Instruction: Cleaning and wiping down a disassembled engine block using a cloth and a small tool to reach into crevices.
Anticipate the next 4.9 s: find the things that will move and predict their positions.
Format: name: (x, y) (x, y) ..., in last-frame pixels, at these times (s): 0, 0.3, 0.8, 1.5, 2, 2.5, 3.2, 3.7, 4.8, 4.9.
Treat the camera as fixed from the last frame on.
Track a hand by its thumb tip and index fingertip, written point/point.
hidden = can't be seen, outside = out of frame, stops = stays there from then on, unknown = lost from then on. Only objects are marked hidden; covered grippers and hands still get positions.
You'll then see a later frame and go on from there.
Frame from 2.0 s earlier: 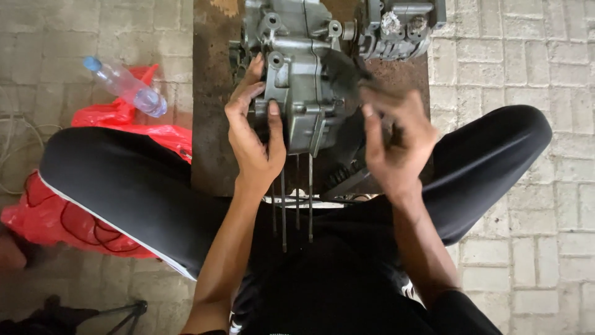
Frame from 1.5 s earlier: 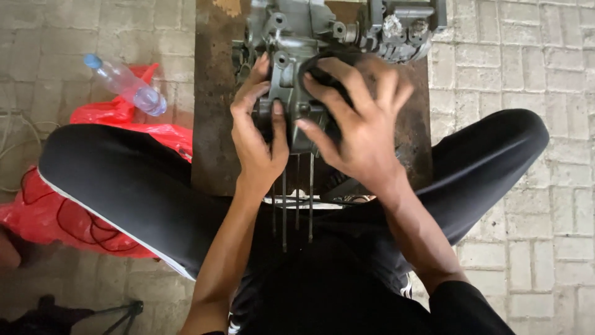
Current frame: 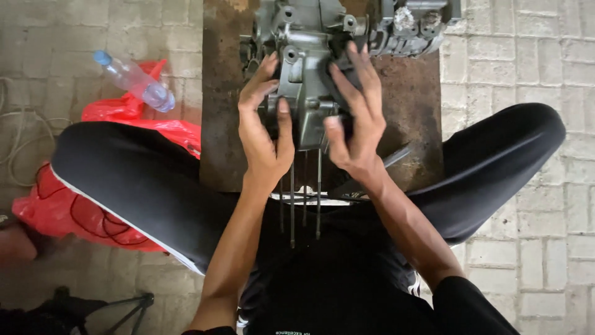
grey engine crankcase with long studs: (305, 69) (307, 68) (302, 73) (301, 73) (314, 77) (325, 75) (319, 75) (293, 76) (289, 72) (288, 75)
dark cloth: (344, 74) (363, 77) (360, 92) (367, 104) hidden hidden hidden hidden (437, 82) (451, 74)
left hand: (285, 101)/(275, 85) (282, 109)/(269, 88) (238, 91)/(239, 94) (245, 80)/(230, 69) (246, 85)/(230, 71) (257, 84)/(242, 81) (245, 92)/(247, 99) (216, 73)/(213, 74) (214, 67)/(211, 70) (214, 68)/(212, 71)
right hand: (327, 114)/(332, 68) (361, 113)/(366, 83) (362, 111)/(355, 90) (380, 105)/(366, 99) (388, 98)/(375, 114) (397, 91)/(388, 127) (398, 100)/(382, 131) (334, 122)/(340, 135) (429, 82)/(441, 71) (444, 86)/(458, 63)

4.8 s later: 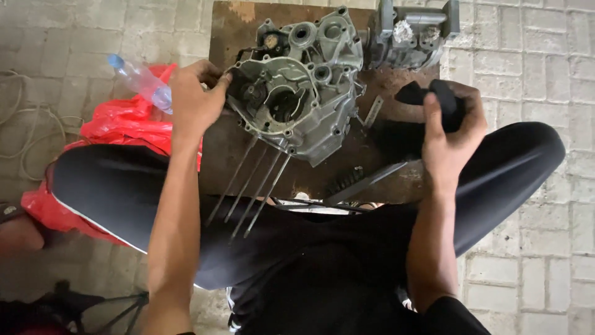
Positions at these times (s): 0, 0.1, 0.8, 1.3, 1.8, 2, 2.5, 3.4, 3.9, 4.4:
grey engine crankcase with long studs: (296, 86) (295, 88) (303, 88) (316, 76) (316, 76) (316, 76) (303, 89) (277, 77) stops
dark cloth: (439, 100) (452, 94) (537, 101) (430, 132) (349, 160) (395, 128) (396, 134) (357, 162) (305, 114) (280, 93)
thin metal pick tool: hidden hidden (385, 108) (385, 108) (385, 108) (385, 108) (385, 108) (373, 121) (368, 125) (434, 93)
left hand: (224, 79)/(222, 82) (225, 80)/(222, 82) (254, 79)/(233, 61) (402, 216)/(405, 112) (354, 168)/(348, 134) (334, 153)/(304, 119) (280, 196)/(256, 146) (354, 182)/(370, 133) (302, 116)/(304, 93) (277, 108)/(282, 72)
right hand: (431, 100)/(443, 90) (446, 105)/(459, 83) (537, 119)/(583, 105) (456, 132)/(450, 128) (355, 182)/(362, 161) (406, 141)/(420, 121) (424, 125)/(412, 129) (406, 166)/(386, 134) (365, 130)/(381, 119) (421, 96)/(426, 100)

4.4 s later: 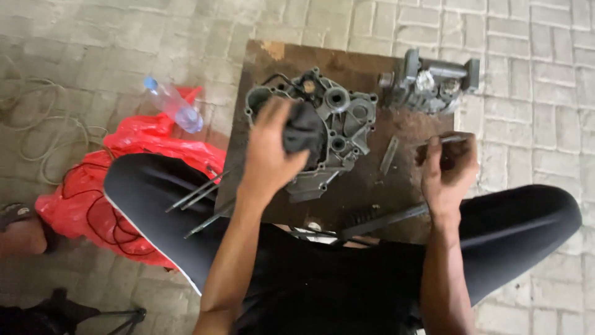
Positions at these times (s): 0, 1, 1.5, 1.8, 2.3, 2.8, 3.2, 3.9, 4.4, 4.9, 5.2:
grey engine crankcase with long studs: (318, 128) (305, 106) (297, 109) (295, 113) (302, 119) (314, 122) stops
dark cloth: (302, 130) (259, 97) (253, 107) (252, 106) (257, 101) (266, 97) (277, 110) (272, 110) (279, 111) (282, 114) (239, 93)
thin metal pick tool: (446, 140) (361, 108) (322, 120) (319, 118) (325, 114) (417, 113) (469, 129) (464, 131) (464, 129) (466, 132) (474, 144)
left hand: (297, 143)/(307, 112) (269, 101)/(263, 76) (259, 97)/(255, 91) (262, 98)/(256, 88) (262, 99)/(256, 85) (269, 93)/(253, 72) (299, 122)/(285, 98) (336, 122)/(301, 84) (337, 139)/(317, 103) (316, 151)/(321, 127) (231, 111)/(219, 74)
right hand: (434, 141)/(438, 145) (347, 114)/(343, 110) (315, 119)/(314, 117) (316, 117)/(313, 115) (323, 115)/(317, 115) (402, 111)/(401, 114) (491, 128)/(484, 130) (484, 126)/(470, 130) (481, 126)/(470, 129) (486, 129)/(480, 134) (490, 141)/(484, 144)

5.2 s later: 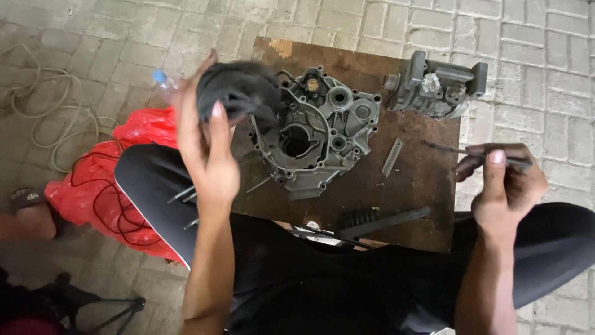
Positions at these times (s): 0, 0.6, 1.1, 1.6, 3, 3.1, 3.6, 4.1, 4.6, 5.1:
dark cloth: (240, 93) (282, 120) (276, 119) (273, 118) (319, 144) (323, 144) (306, 138) (314, 149) stops
thin metal pick tool: (479, 155) (478, 169) (467, 156) (473, 151) (466, 149) (467, 151) (469, 149) (464, 151) (458, 150) (458, 149)
left hand: (230, 110)/(221, 74) (305, 147)/(303, 139) (291, 154)/(310, 124) (274, 134)/(270, 123) (314, 157)/(322, 135) (329, 163)/(327, 130) (328, 172)/(324, 138) (313, 159)/(318, 142) (319, 172)/(314, 155) (321, 168)/(315, 150)
right hand: (495, 153)/(489, 156) (490, 166)/(486, 171) (477, 153)/(471, 156) (485, 146)/(477, 149) (477, 147)/(471, 152) (477, 148)/(472, 152) (478, 146)/(471, 152) (472, 148)/(465, 155) (467, 147)/(462, 154) (466, 147)/(460, 153)

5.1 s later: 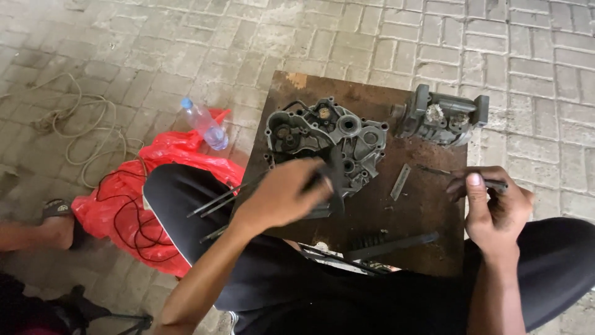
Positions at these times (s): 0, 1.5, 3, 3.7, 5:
dark cloth: (324, 173) (327, 173) (283, 134) (284, 139) (261, 128)
left hand: (328, 192)/(322, 175) (315, 197)/(321, 163) (305, 170)/(288, 164) (307, 172)/(288, 167) (315, 171)/(293, 168)

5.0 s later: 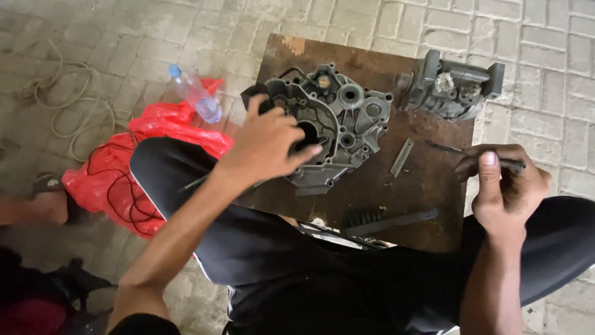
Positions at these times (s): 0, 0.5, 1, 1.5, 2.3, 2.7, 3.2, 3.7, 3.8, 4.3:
dark cloth: (260, 99) (270, 104) (268, 101) (288, 135) (277, 89) (303, 131) (292, 133) (279, 111) (270, 107) (251, 87)
thin metal pick tool: (475, 154) (475, 158) (474, 157) (471, 159) (455, 160) (460, 167) stops
left hand: (317, 146)/(293, 142) (293, 139)/(284, 132) (284, 149)/(279, 136) (289, 143)/(282, 131) (283, 97)/(269, 87) (298, 155)/(295, 154) (285, 140)/(279, 138) (288, 149)/(279, 150) (285, 143)/(275, 143) (198, 45)/(202, 56)
right hand: (486, 151)/(479, 159) (484, 153)/(478, 158) (482, 155)/(473, 160) (479, 155)/(474, 162) (461, 163)/(459, 165) (463, 166)/(462, 168) stops

